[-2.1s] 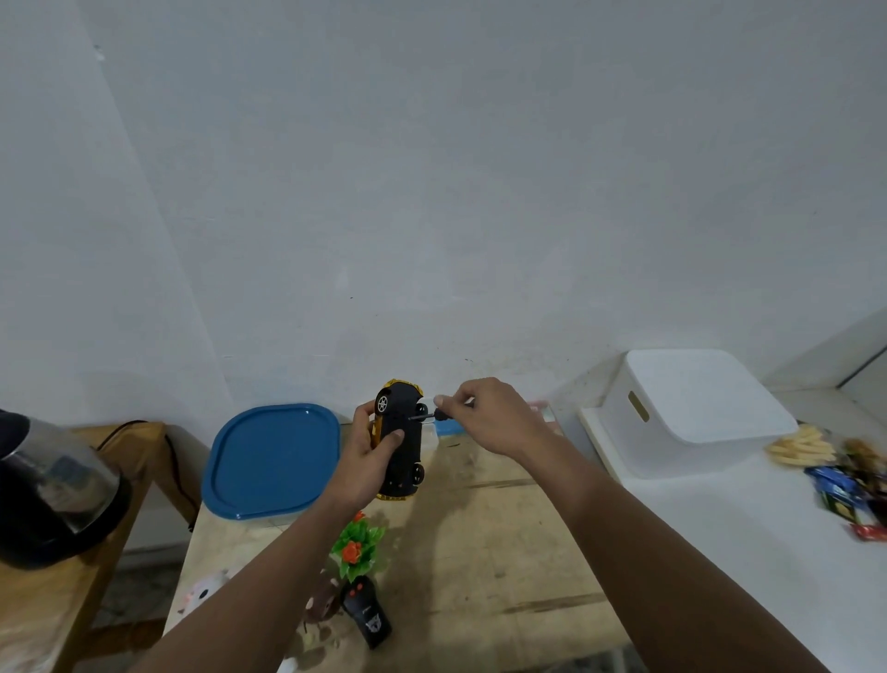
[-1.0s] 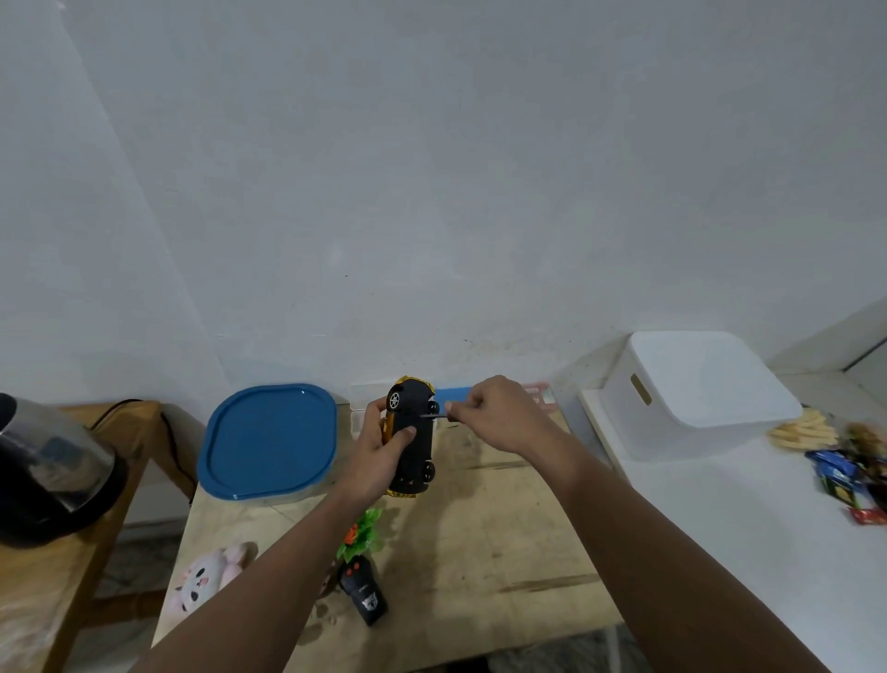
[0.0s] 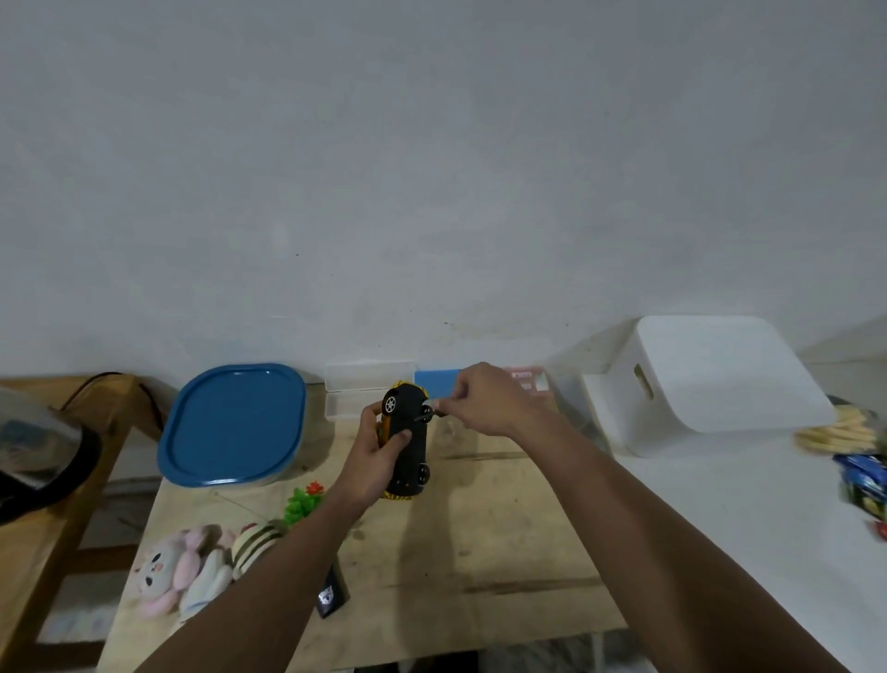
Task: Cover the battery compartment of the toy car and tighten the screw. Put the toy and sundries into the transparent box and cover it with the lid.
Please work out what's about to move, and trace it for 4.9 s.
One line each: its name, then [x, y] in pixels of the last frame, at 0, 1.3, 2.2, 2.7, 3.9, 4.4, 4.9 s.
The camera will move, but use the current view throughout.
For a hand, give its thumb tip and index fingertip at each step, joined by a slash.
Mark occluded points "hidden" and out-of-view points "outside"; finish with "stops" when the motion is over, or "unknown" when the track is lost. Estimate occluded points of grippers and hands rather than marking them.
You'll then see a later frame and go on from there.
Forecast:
yellow toy car: [405, 440] [438, 461] [424, 493] stops
small screwdriver: [435, 407] [496, 437] [451, 406] [376, 400] hidden hidden hidden
small clear plastic case: [363, 393] [363, 393] [363, 393] [363, 393] [364, 393] [355, 381] [310, 383]
left hand: [404, 432]/[396, 411] [449, 476]/[419, 446] [403, 432]/[360, 416] [360, 413]/[329, 399] [354, 417]/[333, 397] [359, 423]/[339, 392] [203, 423]/[198, 400]
right hand: [437, 402]/[458, 410] [501, 426]/[502, 446] [458, 404]/[454, 413] [383, 400]/[376, 397] [397, 427]/[389, 408] [395, 428]/[385, 399] [286, 452]/[266, 415]

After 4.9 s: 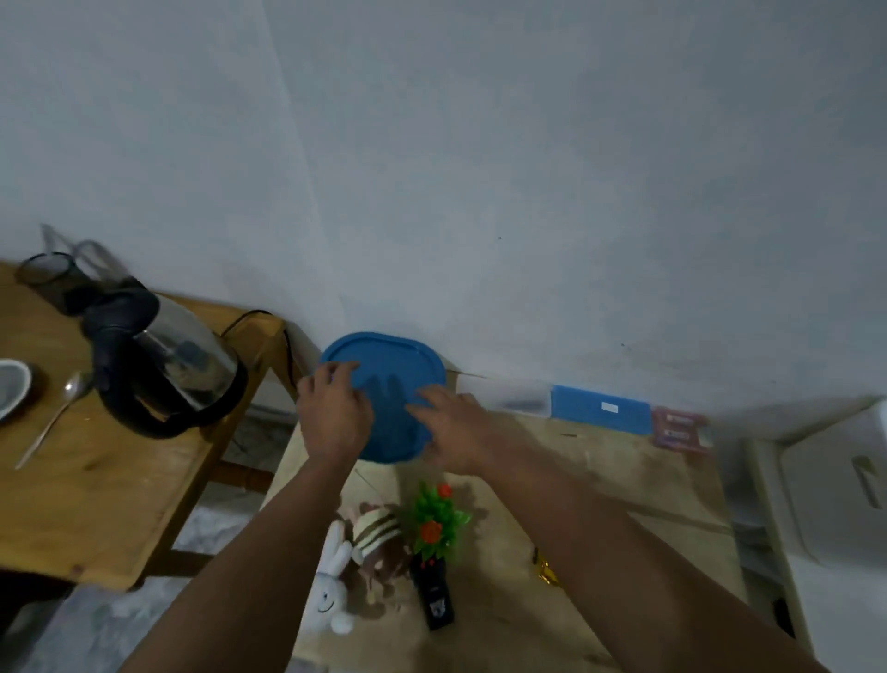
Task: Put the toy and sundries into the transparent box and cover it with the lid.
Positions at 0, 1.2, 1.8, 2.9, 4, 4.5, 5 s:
blue container lid: [385, 393] [386, 342] [521, 405] [497, 428] stops
pink plush toy: [309, 518] [309, 518] [309, 518] [309, 518] [299, 531] [271, 391] [334, 395]
white plush bunny: [327, 588] [327, 588] [327, 588] [327, 588] [324, 576] [303, 432] [354, 433]
striped brown plush toy: [378, 541] [378, 541] [378, 541] [378, 541] [357, 531] [394, 393] [405, 405]
left hand: [352, 394]/[349, 368] [317, 433]/[300, 424] [324, 449]/[307, 432] [328, 540]/[299, 476] [331, 616]/[329, 531] [331, 462]/[296, 400] [335, 411]/[318, 370]
right hand: [426, 447]/[410, 401] [425, 365]/[425, 353] [583, 388]/[584, 375] [423, 460]/[408, 457] [338, 572]/[358, 512] [367, 409]/[389, 375] [421, 413]/[426, 391]

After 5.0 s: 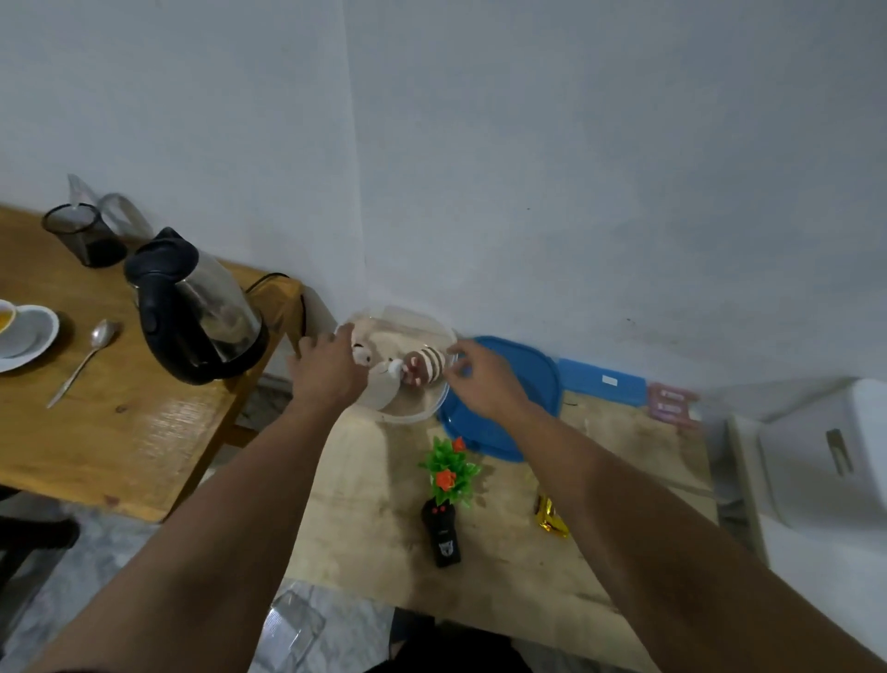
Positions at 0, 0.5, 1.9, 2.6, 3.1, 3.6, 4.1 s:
striped brown plush toy: [424, 366] [415, 348] stops
small artificial potted flower: [449, 472] [439, 474] [398, 387] [420, 388] stops
black remote control: [442, 533] [442, 533] [442, 533] [449, 540] [457, 432] hidden hidden
left hand: [363, 365]/[347, 327] [348, 398]/[342, 357] [349, 389]/[328, 360] [332, 383]/[328, 374] [327, 379]/[318, 376] [355, 329]/[352, 320] [357, 321]/[357, 323]
right hand: [445, 369]/[449, 351] [431, 507]/[437, 444] [389, 400]/[404, 371] [429, 502]/[437, 471] [440, 450]/[448, 413] [440, 345]/[431, 328] [437, 352]/[434, 332]

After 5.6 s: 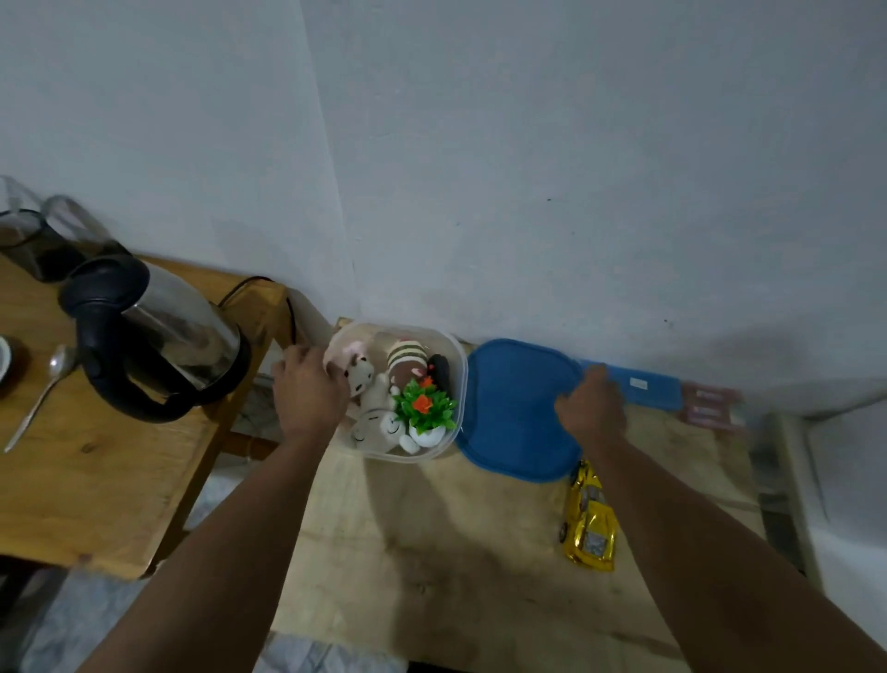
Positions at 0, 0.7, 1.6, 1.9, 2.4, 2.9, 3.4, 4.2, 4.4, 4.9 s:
blue container lid: [520, 409] [518, 400] [529, 386] [447, 316] [398, 383] stops
left hand: [331, 369]/[323, 357] [337, 376]/[324, 372] [339, 388]/[329, 370] [335, 398]/[319, 361] [325, 389]/[314, 386] [338, 407]/[311, 368] [339, 399]/[317, 376] [345, 352]/[327, 344] [340, 354]/[327, 326] [354, 351]/[332, 316]
right hand: [565, 396]/[589, 381] [583, 357]/[578, 360] [541, 339]/[551, 355] [458, 327]/[458, 320] [446, 445]/[430, 443] [444, 395]/[458, 358] [456, 363]/[456, 339] [449, 353]/[458, 336] [451, 352]/[461, 352] [453, 356]/[465, 354]

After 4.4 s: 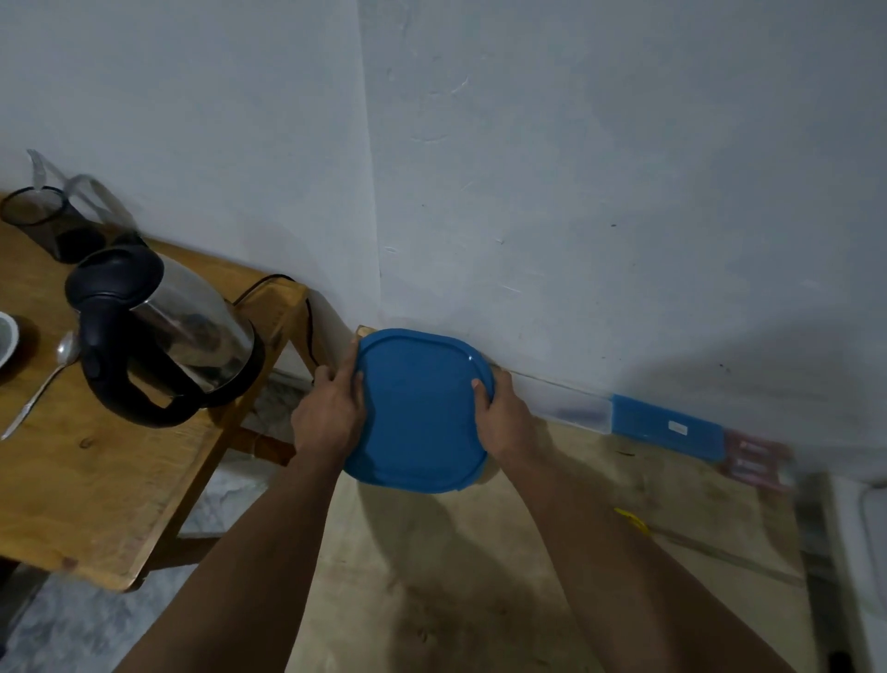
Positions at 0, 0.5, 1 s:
left hand: [358, 370]/[347, 337] [374, 368]/[353, 327] [390, 402]/[359, 365]
right hand: [478, 378]/[488, 377] [480, 382]/[493, 380] [468, 417]/[507, 397]

